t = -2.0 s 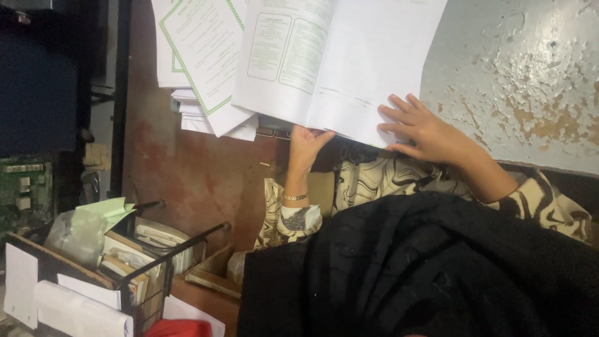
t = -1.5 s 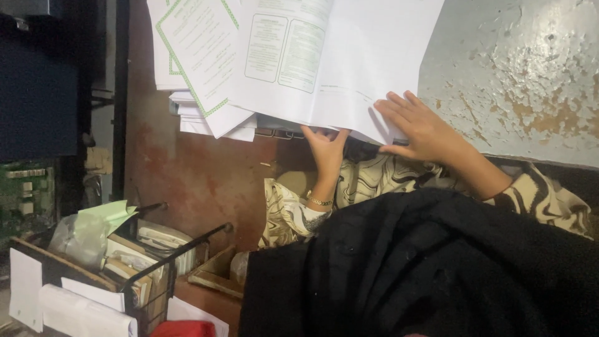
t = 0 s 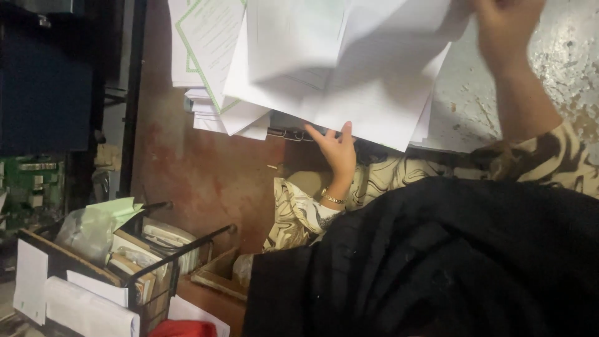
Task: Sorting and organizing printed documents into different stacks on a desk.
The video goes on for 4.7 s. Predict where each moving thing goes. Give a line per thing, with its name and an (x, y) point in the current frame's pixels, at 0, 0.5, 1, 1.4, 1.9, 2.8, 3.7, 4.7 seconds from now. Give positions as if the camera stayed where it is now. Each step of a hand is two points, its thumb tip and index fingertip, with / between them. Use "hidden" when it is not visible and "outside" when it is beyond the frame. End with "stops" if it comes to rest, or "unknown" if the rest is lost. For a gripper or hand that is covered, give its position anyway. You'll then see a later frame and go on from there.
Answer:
green-bordered white booklet: (339, 61) (341, 56) (340, 53) (348, 48) (387, 51) (541, 22) (577, 57) (577, 57)
left hand: (347, 125)/(305, 127) (348, 123)/(303, 122) (347, 123)/(306, 122) (330, 127)/(320, 119) (342, 124)/(349, 113) (386, 147)/(385, 116) (375, 134)/(378, 128) (326, 124)/(334, 104)

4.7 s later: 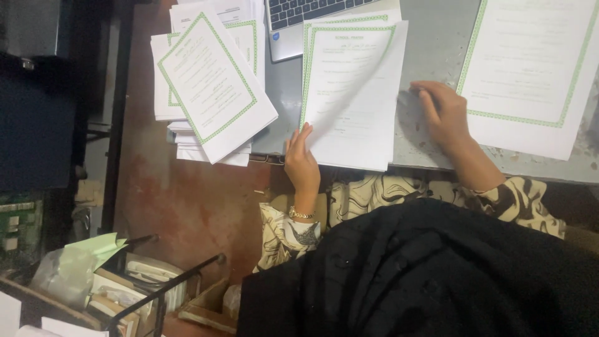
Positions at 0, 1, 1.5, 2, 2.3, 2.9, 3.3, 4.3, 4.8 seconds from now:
green-bordered white booklet: (352, 94) (331, 85) (326, 83) (321, 79) (315, 82) (322, 93) (324, 92) (337, 94) (370, 96)
left hand: (304, 147)/(310, 128) (302, 143)/(307, 144) (296, 137)/(301, 136) (298, 143)/(302, 142) (287, 142)/(293, 147) (280, 136)/(283, 156) (276, 137)/(282, 155) (301, 138)/(276, 131) (329, 141)/(319, 128)
right hand: (422, 90)/(414, 85) (347, 162)/(344, 134) (341, 158)/(333, 135) (353, 147)/(336, 135) (394, 132)/(382, 126) outside (475, 25)/(487, 34) (389, 127)/(381, 114) (412, 115)/(445, 64)

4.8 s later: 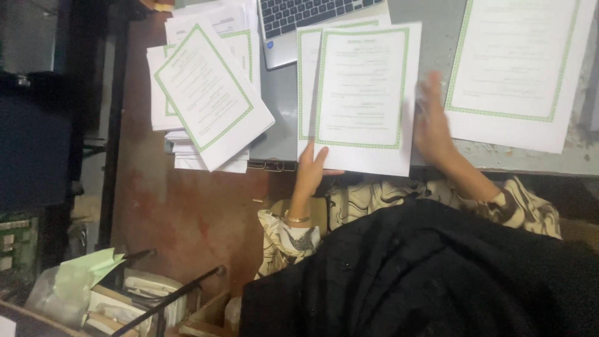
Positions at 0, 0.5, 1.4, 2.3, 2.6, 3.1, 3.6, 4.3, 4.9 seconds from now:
green-bordered white booklet: (365, 98) (361, 82) (507, 55) (487, 62) stops
green-bordered white booklet: (309, 84) (309, 84) (309, 84) (325, 58) (327, 57) (332, 73) (316, 90) (282, 96) (283, 92)
left hand: (326, 144)/(316, 132) (351, 163)/(347, 133) (352, 164)/(350, 143) (351, 163)/(350, 154) (346, 154)/(347, 148) (308, 155)/(311, 133) (285, 144)/(292, 146) (285, 147)/(284, 144) (287, 149)/(280, 148)
right hand: (407, 116)/(437, 65) (411, 123)/(403, 104) (488, 128)/(483, 107) (399, 129)/(394, 107) (401, 129)/(396, 105) (402, 127)/(400, 102) (430, 116)/(427, 89) (356, 164)/(345, 136) (357, 165)/(351, 136)

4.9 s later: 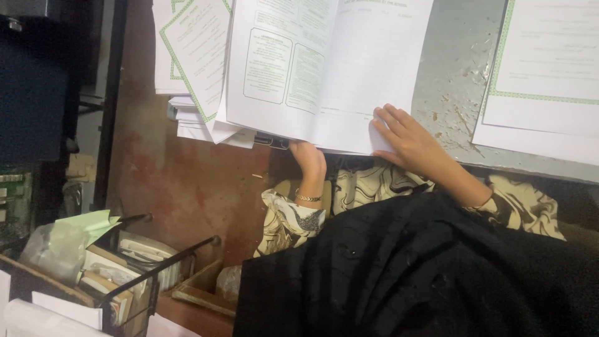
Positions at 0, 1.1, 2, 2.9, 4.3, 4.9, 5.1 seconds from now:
green-bordered white booklet: (328, 66) (327, 68) (328, 69) (341, 73) (585, 49) (554, 42) (556, 53)
left hand: (300, 129)/(292, 127) (291, 125)/(290, 128) (286, 119)/(288, 128) (284, 134)/(283, 120) (358, 156)/(361, 125) (359, 146)/(361, 134) (360, 152)/(360, 133)
right hand: (373, 153)/(371, 122) (408, 113)/(401, 112) outside (400, 129)/(393, 120) (581, 83)/(588, 67) (495, 136)/(497, 112) (424, 127)/(419, 105)

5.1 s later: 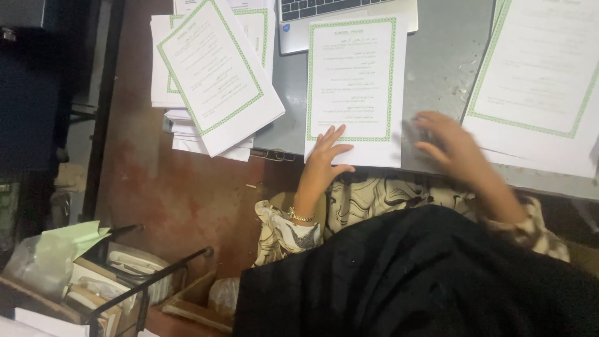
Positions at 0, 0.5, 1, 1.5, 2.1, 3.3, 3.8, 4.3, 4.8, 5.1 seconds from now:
left hand: (354, 168)/(354, 149) (354, 173)/(352, 155) (355, 171)/(352, 152) (355, 170)/(353, 151) (355, 170)/(353, 151) (360, 173)/(354, 151) (391, 169)/(382, 154) (389, 168)/(381, 156) stops
right hand: (417, 145)/(411, 124) (404, 134)/(397, 125) (411, 141)/(401, 128) (400, 173)/(392, 149) (399, 174)/(393, 148) (397, 169)/(391, 154) stops

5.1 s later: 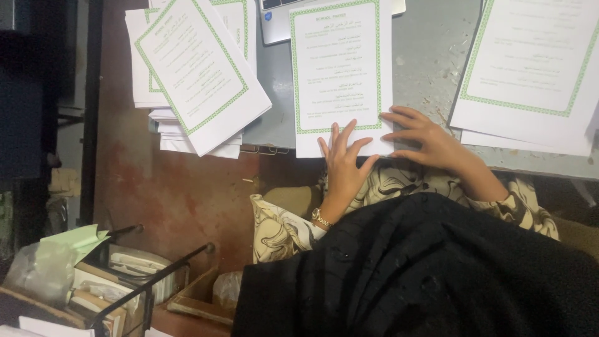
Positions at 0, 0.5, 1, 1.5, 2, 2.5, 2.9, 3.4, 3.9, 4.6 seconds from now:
green-bordered white booklet: (342, 77) (342, 77) (347, 88) (346, 87) (344, 86) (349, 75) (354, 66) stops
left hand: (378, 155)/(371, 141) (377, 156)/(368, 139) (363, 171)/(365, 144) (361, 169)/(364, 143) (361, 168)/(364, 143) (368, 163)/(362, 137) (337, 157)/(321, 113) (301, 129)/(298, 128) (302, 130)/(302, 129) (318, 144)/(312, 136)
right hand: (389, 157)/(381, 140) (389, 158)/(382, 138) (392, 144)/(385, 133) (387, 29)/outside (393, 30)/(394, 12) (368, 77)/(364, 61) (370, 105)/(374, 68) (349, 123)/(338, 101) (349, 122)/(349, 95) (345, 117)/(340, 106)

